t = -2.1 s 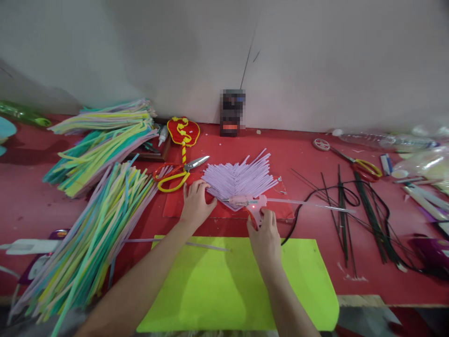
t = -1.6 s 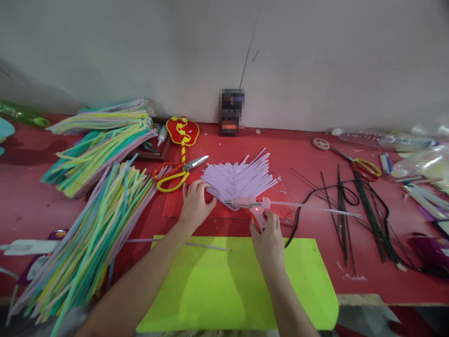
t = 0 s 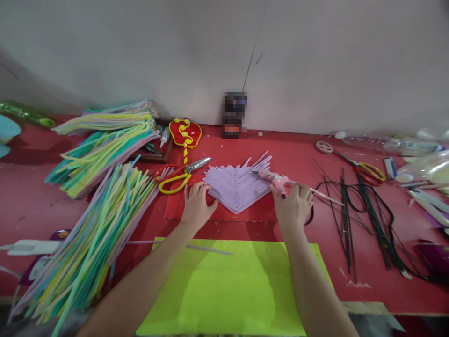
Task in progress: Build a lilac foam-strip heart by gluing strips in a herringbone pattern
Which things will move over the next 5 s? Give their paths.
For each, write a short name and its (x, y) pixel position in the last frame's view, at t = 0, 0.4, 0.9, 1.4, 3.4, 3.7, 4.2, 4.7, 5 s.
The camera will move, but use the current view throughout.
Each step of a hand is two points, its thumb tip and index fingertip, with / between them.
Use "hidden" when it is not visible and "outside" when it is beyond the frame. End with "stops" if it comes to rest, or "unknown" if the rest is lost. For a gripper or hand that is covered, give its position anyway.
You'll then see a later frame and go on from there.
pink hot glue gun: (278, 181) (278, 182) (278, 182) (278, 182) (277, 181) (277, 182) (289, 173) (307, 171) (305, 181)
left hand: (213, 201)/(212, 191) (213, 200)/(212, 191) (213, 200)/(212, 190) (212, 200)/(212, 190) (205, 193)/(210, 190) stops
right hand: (273, 187)/(281, 185) (230, 211)/(228, 209) (234, 213)/(233, 206) (234, 211)/(233, 207) (282, 191)/(287, 190) (279, 193)/(284, 197) (289, 190)/(294, 195) (304, 189)/(308, 192) (301, 191)/(307, 194)

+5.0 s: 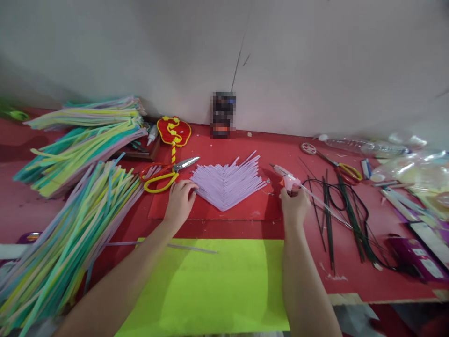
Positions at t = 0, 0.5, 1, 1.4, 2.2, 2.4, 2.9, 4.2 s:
right hand: (285, 190)/(291, 193) (263, 188)/(263, 190) (223, 206)/(220, 205) stops

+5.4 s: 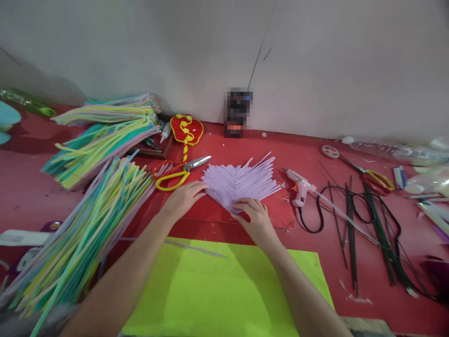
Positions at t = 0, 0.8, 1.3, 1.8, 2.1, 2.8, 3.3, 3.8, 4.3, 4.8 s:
left hand: (205, 192)/(209, 188) (200, 187)/(205, 179) (214, 197)/(209, 178) (214, 197)/(207, 178) (206, 192)/(207, 179) (204, 193)/(207, 179) (204, 192)/(208, 179) (219, 200)/(221, 181) (227, 212)/(232, 194) (232, 226)/(237, 204)
right hand: (234, 212)/(232, 209) (235, 212)/(232, 209) (235, 212)/(232, 209) (234, 212)/(232, 210) (235, 212)/(232, 210) (235, 212)/(232, 210) (235, 212)/(232, 210) (235, 212)/(232, 209) (262, 198)/(256, 195) (257, 200)/(266, 186)

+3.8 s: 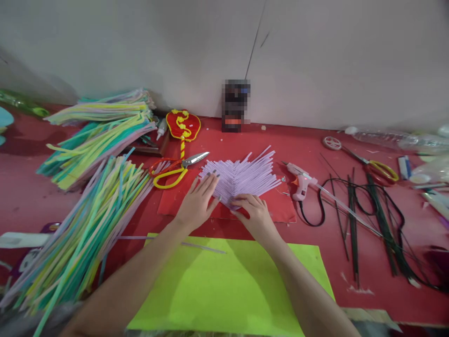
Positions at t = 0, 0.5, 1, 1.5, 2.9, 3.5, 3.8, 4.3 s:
lilac herringbone strip heart: (236, 178) (236, 178) (236, 178) (236, 178) (238, 177) (245, 151) (230, 147) (249, 155)
left hand: (217, 197)/(219, 177) (226, 208)/(230, 190) (231, 222)/(236, 200) (230, 220)/(236, 201) (220, 199)/(234, 199) (225, 154)/(226, 150) (217, 140)/(214, 131) (228, 162)/(231, 153)
right hand: (234, 208)/(231, 205) (260, 193)/(255, 190) (256, 196)/(266, 180) (255, 195)/(264, 179) (281, 191)/(286, 179) (276, 193)/(278, 189) (273, 194)/(275, 191) (263, 186)/(243, 183)

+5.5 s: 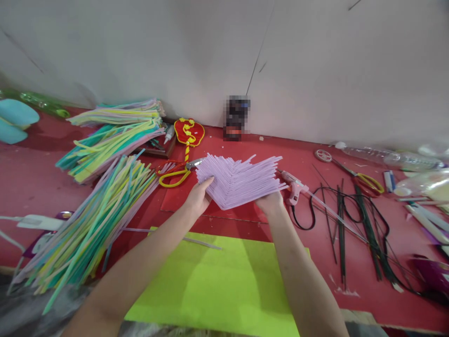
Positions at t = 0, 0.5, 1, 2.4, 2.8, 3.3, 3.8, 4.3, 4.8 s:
single lilac strip: (184, 239) (184, 239) (184, 239) (225, 204) (226, 204) (227, 206) (230, 209) (228, 209) (227, 214)
left hand: (214, 178)/(215, 174) (214, 181)/(212, 175) (206, 184)/(199, 169) (221, 205)/(225, 205) (222, 206)/(225, 206) (226, 210)/(228, 210) (223, 210)/(224, 211) (223, 210)/(224, 210) (224, 218)/(225, 219)
right hand: (263, 173)/(258, 169) (282, 171)/(269, 167) (269, 171)/(272, 163) (249, 207)/(247, 203) (237, 207)/(234, 208) (235, 210)/(230, 210) (244, 208)/(240, 211) (232, 211)/(228, 210) (231, 214)/(227, 218)

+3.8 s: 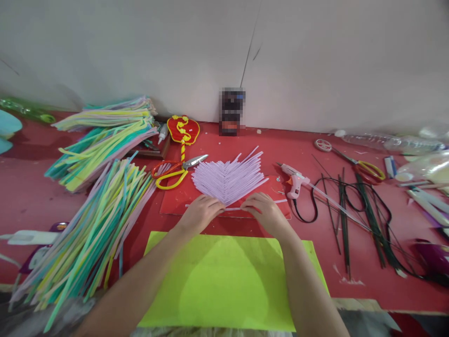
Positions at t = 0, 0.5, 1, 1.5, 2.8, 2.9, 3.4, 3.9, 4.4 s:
single lilac strip: (231, 209) (229, 209) (228, 214) (230, 219) (224, 209) stops
left hand: (224, 210)/(225, 210) (224, 209)/(225, 210) (225, 218)/(226, 218) (228, 219)/(229, 219) (215, 205)/(220, 205) (217, 207)/(222, 207) stops
right hand: (244, 206)/(241, 209) (233, 210)/(229, 209) (232, 213)/(228, 217) (234, 217)/(231, 219) (233, 206)/(228, 207) stops

